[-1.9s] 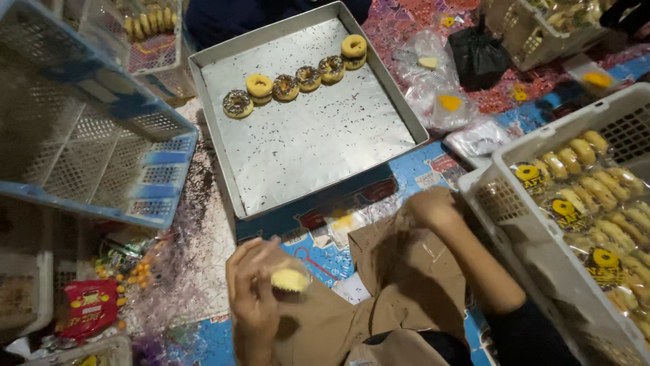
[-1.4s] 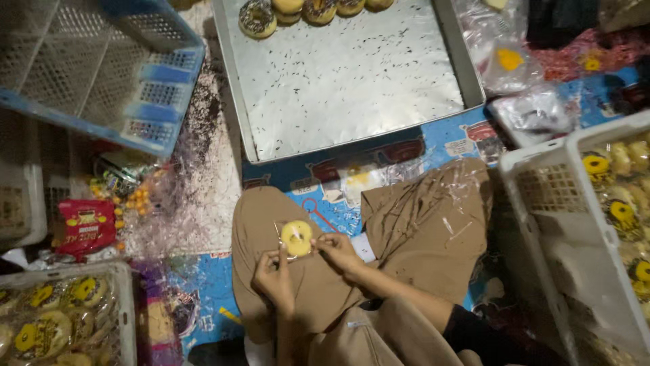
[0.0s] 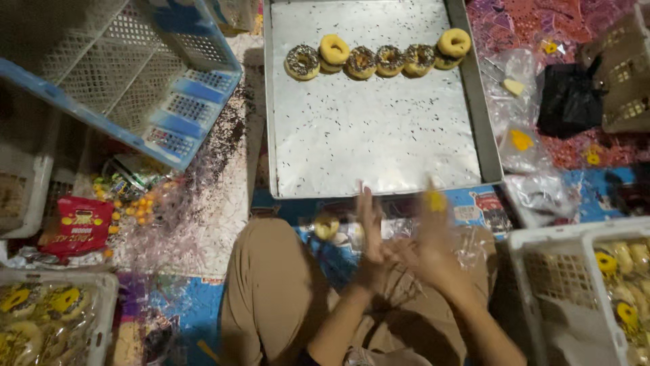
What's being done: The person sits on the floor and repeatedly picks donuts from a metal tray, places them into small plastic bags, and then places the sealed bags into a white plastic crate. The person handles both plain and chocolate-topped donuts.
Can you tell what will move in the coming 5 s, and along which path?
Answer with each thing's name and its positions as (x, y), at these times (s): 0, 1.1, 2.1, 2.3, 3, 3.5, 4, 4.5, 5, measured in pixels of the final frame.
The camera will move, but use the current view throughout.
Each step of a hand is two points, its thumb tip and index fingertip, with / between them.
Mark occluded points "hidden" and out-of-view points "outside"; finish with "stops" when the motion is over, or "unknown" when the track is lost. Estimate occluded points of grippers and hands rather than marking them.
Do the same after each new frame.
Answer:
plain donut in clear bag: (326, 226) (326, 226) (326, 226) (326, 226) (326, 226) (326, 226) (340, 216) (356, 288) (471, 299)
plain yellow donut: (334, 49) (368, 225) (420, 285) (390, 302) (307, 284) (336, 230) (385, 231) (377, 300) (489, 318)
clear bag with yellow logo: (435, 201) (342, 213) (426, 288) (396, 301) (305, 283) (336, 230) (384, 231) (383, 302) (498, 331)
left hand: (386, 230)/(397, 211) (310, 210)/(324, 182) (435, 324)/(430, 319) (383, 321)/(385, 319) (291, 277)/(285, 279) (331, 214)/(314, 213) (353, 228)/(336, 208) (361, 304)/(367, 265) (414, 318)/(436, 286)
right hand: (391, 253)/(386, 236) (367, 243)/(412, 189) (428, 314)/(430, 308) (434, 257)/(436, 242) (323, 276)/(322, 281) (377, 221)/(382, 211) (376, 250)/(380, 218) (382, 321)/(376, 284) (520, 330)/(543, 307)

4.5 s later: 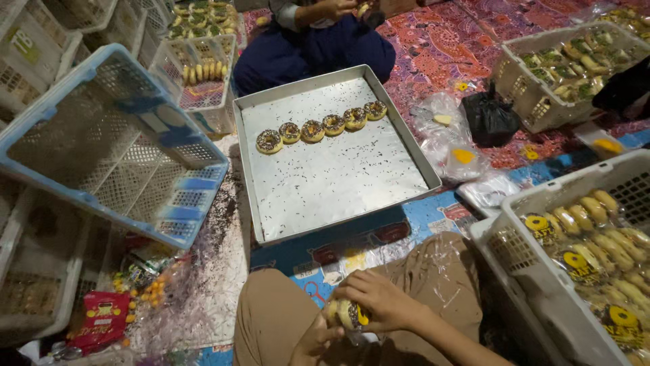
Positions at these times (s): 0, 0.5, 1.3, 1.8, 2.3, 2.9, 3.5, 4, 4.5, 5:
plain donut in clear bag: (335, 313) (427, 288) outside hidden hidden hidden hidden hidden hidden hidden
plain yellow donut: (349, 314) (437, 297) (637, 365) hidden hidden hidden hidden hidden hidden hidden
chocolate sprinkle donut: (269, 141) (269, 141) (269, 141) (269, 141) (269, 141) (269, 141) (262, 148) (290, 215) (317, 289) (330, 280)
clear bag with yellow logo: (356, 315) (444, 304) (638, 364) hidden hidden hidden hidden hidden hidden hidden
clear bag with yellow logo: hidden hidden hidden hidden hidden (384, 262) (223, 313) (233, 255) (304, 278) (323, 280)
left hand: (342, 326)/(344, 292) (377, 315)/(397, 289) (315, 290)/(332, 287) (300, 296)/(285, 285) (339, 332)/(327, 314) (394, 287)/(395, 270) (198, 321)/(208, 308) (217, 264)/(224, 245) (293, 278)/(287, 253) (330, 283)/(326, 262)
right hand: (351, 325)/(337, 292) (454, 295)/(454, 264) outside/(647, 349) (401, 267)/(401, 252) (332, 253)/(333, 242) (379, 304)/(379, 280) (257, 160)/(255, 128) (289, 232)/(295, 178) (327, 312)/(331, 254) (355, 290)/(363, 258)

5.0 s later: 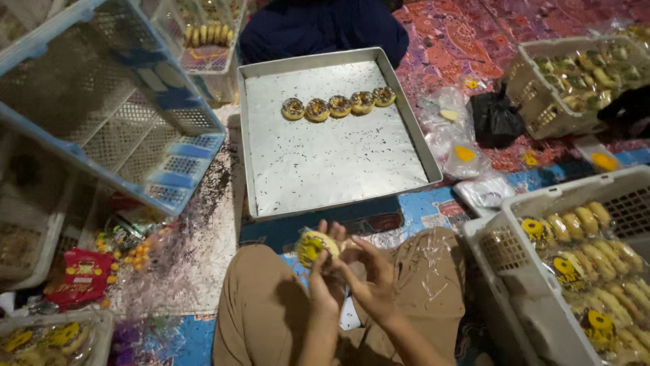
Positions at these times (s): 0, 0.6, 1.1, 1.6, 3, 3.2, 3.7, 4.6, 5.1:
chocolate sprinkle donut: (319, 249) (367, 262) (353, 272) (347, 263) (276, 304) (298, 262) (302, 255) (308, 244) (308, 244)
clear bag with yellow logo: (312, 248) (366, 262) (352, 269) (347, 263) (276, 306) (297, 263) (301, 255) (308, 244) (308, 244)
left hand: (318, 252)/(316, 233) (365, 275)/(357, 266) (352, 271)/(347, 262) (347, 269)/(340, 264) (261, 298)/(258, 307) (281, 263)/(277, 267) (330, 242)/(316, 236) (367, 268)/(361, 260) (373, 274)/(365, 270)
right hand: (343, 259)/(354, 228) (388, 267)/(378, 253) (369, 276)/(363, 259) (353, 279)/(351, 266) (325, 291)/(327, 300) (343, 245)/(346, 244) (336, 236)/(334, 235) (374, 294)/(365, 283) (385, 302)/(374, 290)

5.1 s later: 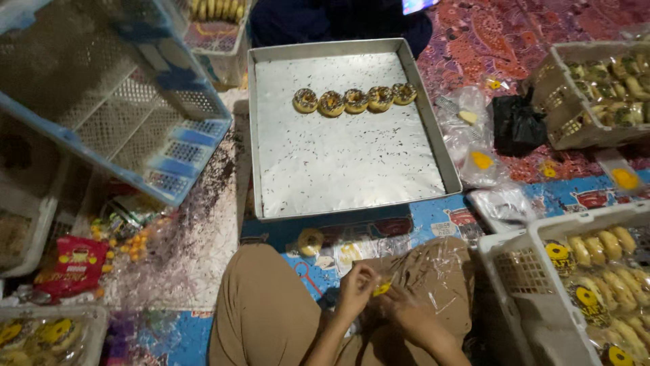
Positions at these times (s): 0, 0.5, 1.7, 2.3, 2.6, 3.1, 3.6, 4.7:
chocolate sprinkle donut: (306, 101) (306, 101) (334, 189) (331, 249) (369, 333) (375, 286) (325, 305) (360, 255)
clear bag with yellow logo: (382, 289) (406, 284) (249, 210) (318, 246) (375, 339) (380, 291) (327, 301) (362, 253)
left hand: (378, 280)/(370, 275) (361, 256)/(354, 244) (224, 209)/(239, 192) (321, 252)/(300, 225) (360, 283)/(359, 261) (379, 301)/(373, 292) (311, 267)/(308, 263) (323, 250)/(318, 239)
right hand: (390, 312)/(379, 298) (416, 308)/(398, 289) (328, 201)/(356, 149) (354, 270)/(375, 224) (392, 307)/(379, 261) (387, 306)/(389, 295) (381, 294)/(373, 268) (366, 262)/(372, 245)

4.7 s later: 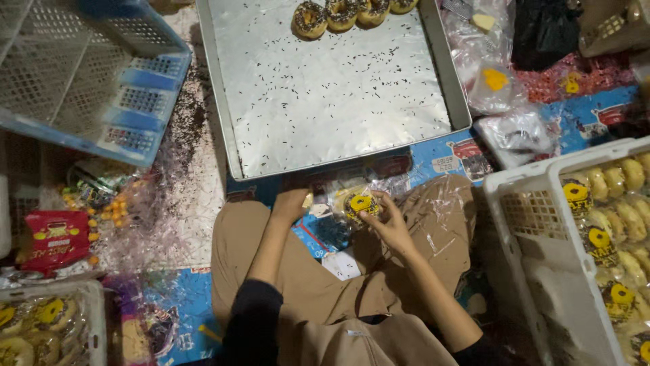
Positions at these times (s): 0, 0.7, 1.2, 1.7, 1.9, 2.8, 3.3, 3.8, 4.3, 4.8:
chocolate sprinkle donut: (305, 200) (421, 259) outside hidden hidden hidden hidden hidden hidden hidden
chocolate sprinkle donut: (356, 204) (443, 273) outside hidden hidden hidden hidden hidden hidden hidden
clear bag with yellow logo: (305, 200) (421, 259) outside hidden hidden hidden hidden hidden hidden hidden
clear bag with yellow logo: (359, 204) (444, 273) outside hidden hidden hidden hidden hidden hidden hidden
clear bag with yellow logo: hidden hidden hidden hidden hidden hidden hidden (368, 183) (370, 227) (347, 224)
left hand: (317, 200)/(311, 188) (428, 243)/(463, 225) (372, 226)/(397, 220) (294, 224)/(309, 213) (289, 232)/(303, 219) (303, 227)/(314, 220) (313, 236)/(320, 229) (338, 234)/(331, 219) (350, 228)/(360, 206) (321, 222)/(349, 227)
right hand: (363, 214)/(369, 194) (443, 295)/(471, 231) outside (557, 284)/(551, 263) (382, 203)/(384, 195) (380, 171)/(399, 155) (376, 174)/(389, 163) (372, 180)/(376, 175) (409, 200)/(409, 196) (352, 263)/(345, 259)

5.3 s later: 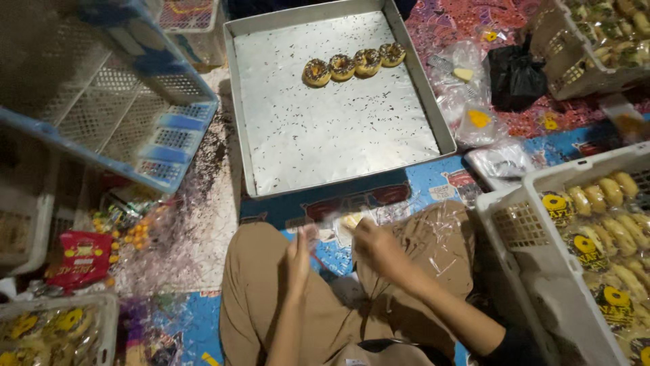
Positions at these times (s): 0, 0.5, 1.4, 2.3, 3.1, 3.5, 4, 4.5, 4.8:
chocolate sprinkle donut: (317, 72) (317, 72) (292, 72) (308, 206) (320, 253) (331, 251) (331, 252) (325, 235) (345, 232)
clear bag with yellow logo: (309, 237) (331, 241) (210, 229) (253, 212) (280, 235) (296, 238) (295, 245) (312, 236) (339, 232)
left hand: (307, 228)/(324, 226) (325, 231)/(336, 232) (184, 226)/(186, 218) (246, 213)/(239, 185) (298, 256)/(294, 194) (300, 256)/(302, 208) (306, 254)/(312, 220) (297, 229)/(308, 215) (295, 243)/(298, 229)
right hand: (356, 247)/(342, 229) (334, 272)/(339, 245) (292, 92)/(292, 53) (316, 227)/(348, 169) (326, 267)/(361, 205) (337, 267)/(373, 210) (333, 262)/(346, 210) (340, 251)/(353, 219) (344, 246)/(340, 219)

